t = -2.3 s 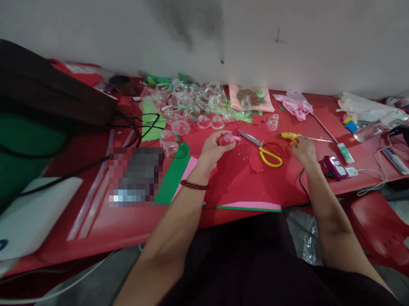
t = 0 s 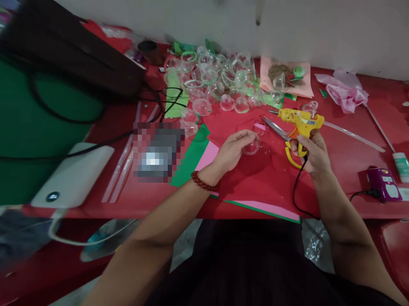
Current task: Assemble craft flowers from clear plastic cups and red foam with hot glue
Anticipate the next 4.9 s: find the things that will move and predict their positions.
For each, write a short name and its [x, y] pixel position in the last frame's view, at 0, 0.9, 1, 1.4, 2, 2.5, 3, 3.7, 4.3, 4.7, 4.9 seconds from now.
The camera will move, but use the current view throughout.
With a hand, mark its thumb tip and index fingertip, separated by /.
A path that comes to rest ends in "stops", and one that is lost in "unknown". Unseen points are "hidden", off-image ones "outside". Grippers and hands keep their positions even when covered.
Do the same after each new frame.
yellow hot glue gun: [303, 122] [308, 120] [308, 120] [309, 119] [306, 120] [290, 141] [286, 146] [286, 147] [289, 148] [287, 150] [284, 150]
small clear plastic cup: [251, 144] [251, 153] [252, 154] [261, 154] [259, 159] [255, 151] stops
left hand: [257, 132]/[255, 141] [256, 164]/[260, 148] [253, 164]/[257, 146] [256, 160]/[264, 148] [258, 163]/[260, 151] [258, 160]/[258, 146] [258, 158]/[259, 146] stops
right hand: [296, 135]/[301, 132] [299, 139]/[298, 126] [300, 138]/[297, 127] [305, 131]/[295, 132] [309, 128]/[294, 133] [287, 152]/[286, 155] [284, 154]/[289, 161] [286, 155]/[291, 162] [288, 156]/[293, 162] [287, 158]/[292, 165] [284, 157]/[290, 166]

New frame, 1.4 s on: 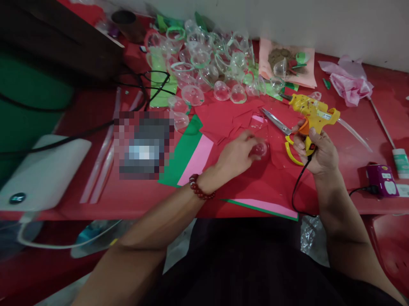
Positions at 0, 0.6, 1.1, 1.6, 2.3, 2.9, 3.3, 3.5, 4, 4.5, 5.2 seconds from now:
yellow hot glue gun: hidden hidden [266, 141] [230, 153] [242, 151] [246, 152] [246, 153] [243, 153] [241, 152] [248, 153] [250, 154]
right hand: [310, 126]/[297, 127] [315, 123]/[295, 128] [288, 149]/[286, 152] [285, 151]/[290, 158] [287, 153]/[291, 159] [289, 153]/[293, 158] [287, 155]/[291, 161] [284, 154]/[290, 163] [282, 152]/[289, 161] [286, 155]/[293, 164] [286, 155]/[293, 164]

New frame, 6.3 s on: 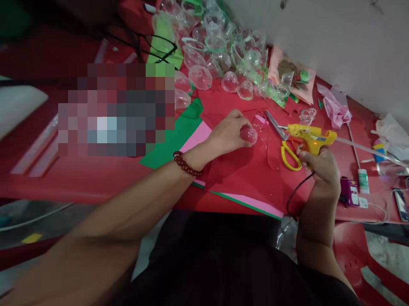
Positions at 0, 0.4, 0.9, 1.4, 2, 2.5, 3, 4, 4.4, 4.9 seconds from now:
yellow hot glue gun: [311, 138] [319, 144] [325, 149] stops
small clear plastic cup: [249, 134] [248, 134] [248, 139] [251, 143] [251, 143] [248, 138] [248, 137] [246, 136] [245, 135] [244, 134]
small clear plastic cup: [306, 117] [306, 117] [306, 117] [295, 114] [271, 128] [262, 130] [256, 132] [254, 132] [255, 131] [252, 128]
left hand: [250, 145]/[250, 132] [249, 144]/[248, 130] [248, 149]/[248, 136] [265, 138]/[266, 108] [263, 122]/[267, 110] [253, 149]/[257, 125] [254, 148]/[256, 129] [253, 148]/[252, 132] [251, 148]/[253, 131] [248, 144]/[252, 131]

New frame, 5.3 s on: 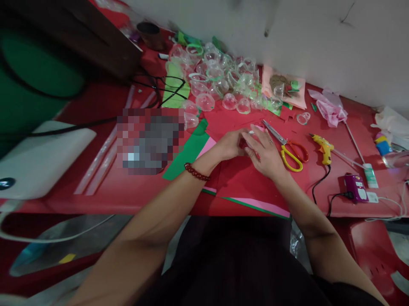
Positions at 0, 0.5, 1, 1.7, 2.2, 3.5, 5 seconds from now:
small clear plastic cup: [245, 142] [250, 140] [250, 129] [251, 137] [256, 142] stops
small clear plastic cup: [253, 136] [258, 130] [265, 134] [261, 143] [269, 138] [261, 145] [261, 143]
left hand: [248, 152]/[253, 141] [257, 152]/[258, 141] [253, 136]/[253, 128] [250, 133]/[250, 134] [259, 148]/[262, 133] [253, 150]/[260, 136] [257, 145]/[263, 133]
right hand: [248, 148]/[239, 133] [263, 147]/[271, 115] [266, 141]/[263, 121] [253, 147]/[255, 134] [263, 142]/[266, 120] [264, 141]/[266, 138] [270, 138]/[267, 138]

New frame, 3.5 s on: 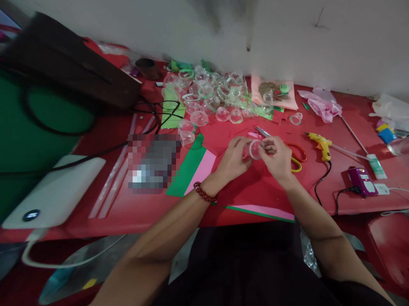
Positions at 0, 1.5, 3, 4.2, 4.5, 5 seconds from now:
left hand: [250, 156]/[254, 142] [252, 151]/[256, 138] [254, 152]/[260, 143] [258, 149]/[250, 136] [259, 152]/[252, 136] [258, 156]/[258, 143]
right hand: [258, 146]/[259, 142] [263, 142]/[260, 142] [261, 146]/[259, 144] [268, 135]/[270, 135] [263, 139]/[260, 135] [260, 145]/[258, 152]

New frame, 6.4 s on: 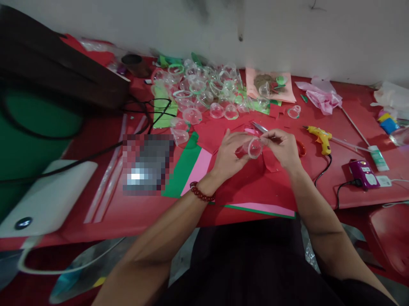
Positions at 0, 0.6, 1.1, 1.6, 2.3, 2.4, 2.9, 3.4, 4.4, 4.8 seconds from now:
small clear plastic cup: [247, 149] [247, 150] [248, 151] [246, 148] [236, 139] [236, 139] [241, 143] [240, 141] [242, 143] [245, 144]
small clear plastic cup: [255, 148] [256, 150] [256, 152] [256, 148] [245, 137] [245, 137] [250, 141] [248, 139] [249, 139] [251, 143]
left hand: [256, 152]/[255, 139] [258, 156]/[258, 142] [259, 158]/[258, 144] [262, 159]/[258, 142] [251, 144]/[241, 128] [251, 144]/[241, 128] [254, 145]/[249, 134] [253, 144]/[244, 133] [252, 149]/[248, 134] [247, 147]/[253, 140]
right hand: [258, 139]/[260, 140] [260, 141]/[264, 144] [262, 140]/[265, 146] [264, 141]/[258, 146] [270, 133]/[267, 134] [268, 131]/[263, 132] [256, 136]/[255, 139] [260, 137]/[260, 144] [253, 148]/[250, 153] [252, 138]/[254, 146]

